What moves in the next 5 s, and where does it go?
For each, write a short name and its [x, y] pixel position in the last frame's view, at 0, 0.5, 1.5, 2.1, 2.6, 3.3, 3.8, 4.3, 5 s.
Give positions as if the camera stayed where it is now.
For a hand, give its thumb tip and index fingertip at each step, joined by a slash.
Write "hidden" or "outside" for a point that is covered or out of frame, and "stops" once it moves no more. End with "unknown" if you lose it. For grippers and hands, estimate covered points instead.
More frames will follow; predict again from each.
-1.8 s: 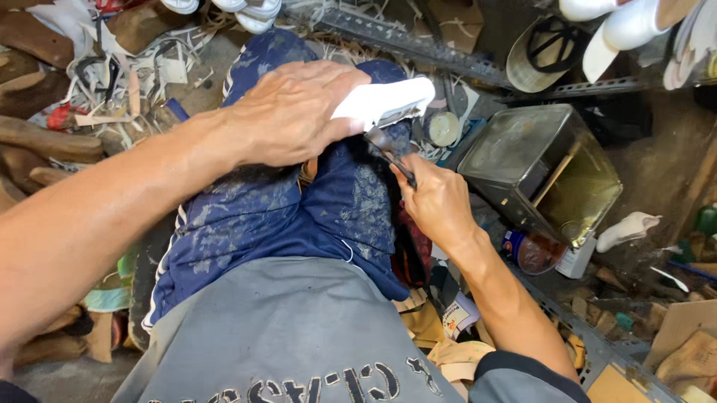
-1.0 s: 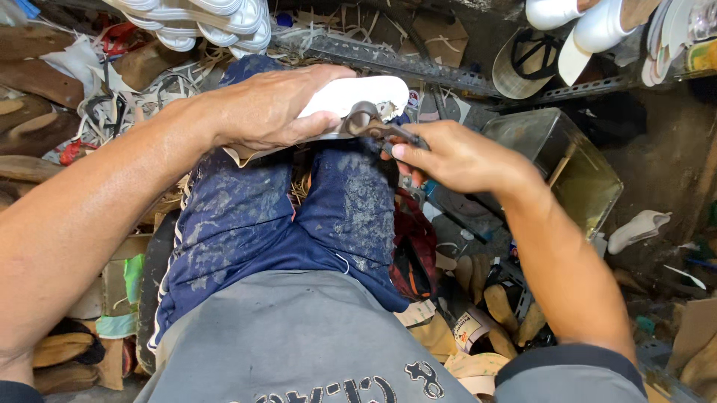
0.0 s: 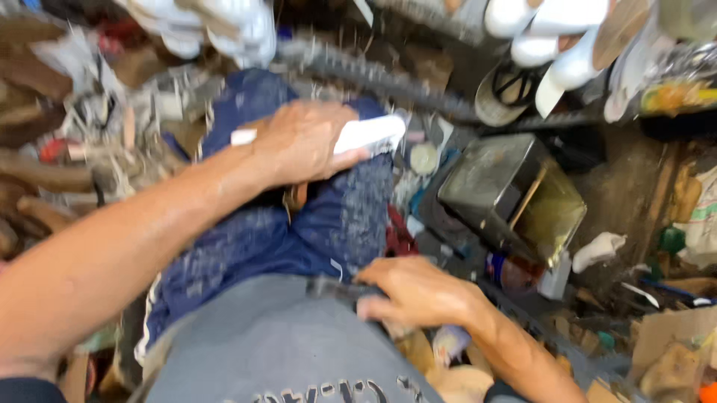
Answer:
white shoe on wooden last: [336, 137] [318, 132] [318, 148] [324, 135] [327, 144] [333, 196] [328, 152] [332, 158] [336, 157]
metal lasting pincers: [356, 293] [348, 275] stops
wooden-handled cobbler's hammer: hidden outside [405, 164] [348, 167] [331, 177] [479, 198] [450, 191] [421, 127] [399, 212]
left hand: [364, 153]/[354, 132] [344, 135]/[356, 115] [342, 151]/[360, 126] [346, 93]/[347, 112] [347, 101]/[355, 116] [327, 231]/[341, 163] [318, 181]/[307, 124] [325, 192]/[315, 137] [323, 184]/[314, 132]
right hand: [361, 282]/[367, 270] outside [384, 144]/[382, 124] [323, 156]/[333, 157] [305, 180]/[316, 179] [460, 188]/[449, 196] [440, 193]/[423, 189] [401, 137]/[386, 131] [381, 213]/[392, 193]

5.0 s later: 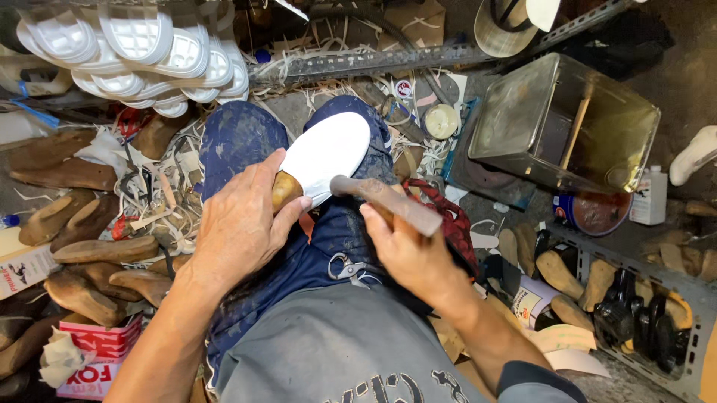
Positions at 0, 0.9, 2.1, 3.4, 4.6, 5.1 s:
white shoe on wooden last: [308, 171] [306, 173] [301, 168] [302, 176] [304, 171] [286, 174]
wooden-handled cobbler's hammer: [387, 207] [379, 145] [420, 186] [365, 118] [392, 180] [426, 79]
left hand: [303, 203]/[279, 155] [309, 205]/[282, 159] [299, 200]/[276, 156] [309, 205]/[279, 162] [304, 198]/[279, 161] [326, 259]/[327, 242]
right hand: [367, 214]/[373, 190] [363, 159]/[381, 141] [385, 182]/[391, 156] [353, 136]/[357, 136] [373, 185]/[381, 163] [416, 85]/[403, 60]

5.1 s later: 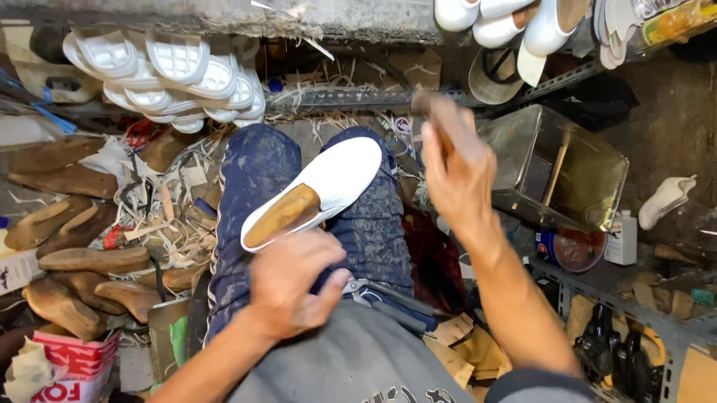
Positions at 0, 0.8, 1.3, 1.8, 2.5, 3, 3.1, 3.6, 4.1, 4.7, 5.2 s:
white shoe on wooden last: [314, 193] [283, 201] [291, 201] [290, 201] [297, 202] [275, 190] [292, 196] [301, 200] [263, 191] [287, 196] [288, 198]
wooden-handled cobbler's hammer: [445, 121] [366, 10] stops
left hand: [345, 270]/[345, 256] [228, 176]/[279, 162] [242, 182]/[292, 171] [237, 181]/[294, 172] [242, 183]/[288, 162] [265, 214]/[295, 187] [286, 221]/[302, 191] [294, 223]/[312, 194] [217, 178]/[260, 140] [252, 177]/[291, 166] [253, 182]/[289, 168]
right hand: [431, 125]/[421, 105] [350, 156]/[351, 134] [306, 226]/[310, 211] [375, 197]/[388, 161] stops

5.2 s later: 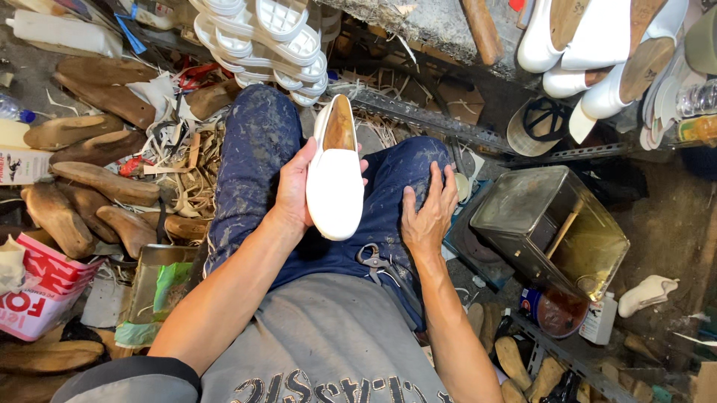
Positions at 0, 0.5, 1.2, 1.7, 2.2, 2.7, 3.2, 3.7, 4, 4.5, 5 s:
white shoe on wooden last: [335, 167] [335, 178] [323, 158] [336, 173] [337, 174] [343, 174] [349, 187] [346, 179] [350, 181] [351, 187] [356, 196]
metal lasting pincers: [385, 272] hidden hidden [405, 274] [356, 256] [363, 223] [375, 255] [362, 233] [372, 235] [358, 280] [376, 262]
left hand: [316, 138]/[348, 139] [320, 153]/[357, 160] [310, 140]/[310, 119] [310, 208]/[311, 176] [309, 177]/[312, 161] [315, 178]/[313, 162] [332, 213]/[329, 187] [315, 184]/[312, 168] [321, 197]/[322, 178] [322, 205]/[322, 183] [338, 234]/[337, 208]
right hand: [409, 188]/[433, 163] [348, 230]/[361, 206] [357, 153]/[356, 132] [408, 289]/[402, 277] [345, 259]/[341, 259] [348, 232]/[346, 254] [372, 272]/[375, 259] [350, 242]/[336, 238] [362, 251]/[369, 282] [363, 290]/[361, 276] [387, 279]/[390, 268]

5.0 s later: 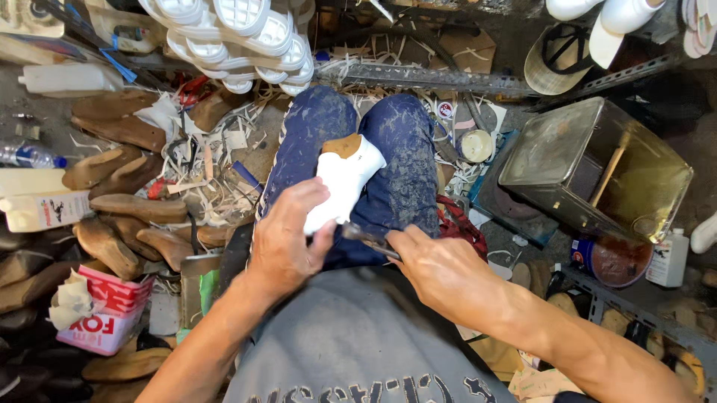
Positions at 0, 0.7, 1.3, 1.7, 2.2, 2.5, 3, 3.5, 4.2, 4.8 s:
white shoe on wooden last: [344, 179] [329, 165] [330, 157] [336, 155] [342, 155] [349, 158] [350, 143] [354, 128] [360, 144] [357, 146]
metal lasting pincers: [379, 244] [356, 222] [374, 255] [359, 225] [357, 211] [352, 196] [358, 183] [360, 182] [369, 213] [371, 210]
left hand: [332, 222]/[327, 196] [286, 187]/[290, 164] [271, 159]/[281, 140] [311, 194]/[311, 155] [311, 189]/[310, 154] [314, 186]/[312, 152] [314, 163]/[314, 130] [316, 155]/[316, 123] [322, 184]/[320, 153] [332, 177]/[327, 150]
right hand: [398, 258]/[400, 246] [360, 237]/[349, 219] [377, 268]/[372, 245] [362, 245]/[362, 224] [354, 228]/[353, 215] [357, 220]/[362, 241] [360, 195]/[364, 204] [363, 194]/[360, 194] [372, 216]/[380, 233] [372, 223]/[377, 226]

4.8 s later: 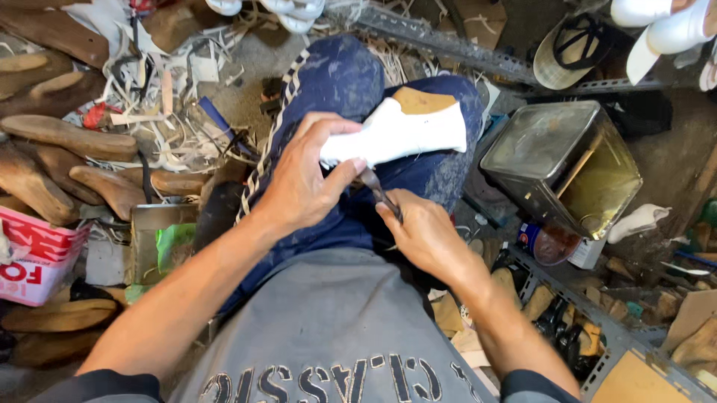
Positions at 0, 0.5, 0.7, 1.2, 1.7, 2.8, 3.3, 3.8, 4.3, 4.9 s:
white shoe on wooden last: [392, 130] [399, 130] [397, 128] [401, 116] [403, 126] [383, 137] [386, 145] [383, 141] [386, 139] [388, 133]
metal lasting pincers: [382, 195] [394, 185] [403, 167] [389, 171] [388, 193] [401, 181] [392, 201] [426, 178] [397, 184] [398, 173]
left hand: [358, 162]/[355, 127] [355, 138]/[357, 109] [355, 133]/[355, 105] [358, 120]/[353, 97] [369, 152]/[364, 116] [343, 150]/[347, 107] [332, 150]/[344, 121] [329, 138]/[341, 112] [347, 135]/[353, 107] [345, 132]/[356, 110]
right hand: [383, 210]/[386, 213] [399, 203]/[389, 189] [412, 182]/[407, 199] [384, 178]/[383, 179] [381, 193]/[384, 215] [396, 205]/[416, 176] [392, 210]/[384, 214] [422, 196]/[411, 199] [398, 195]/[390, 210] [407, 188]/[403, 194]

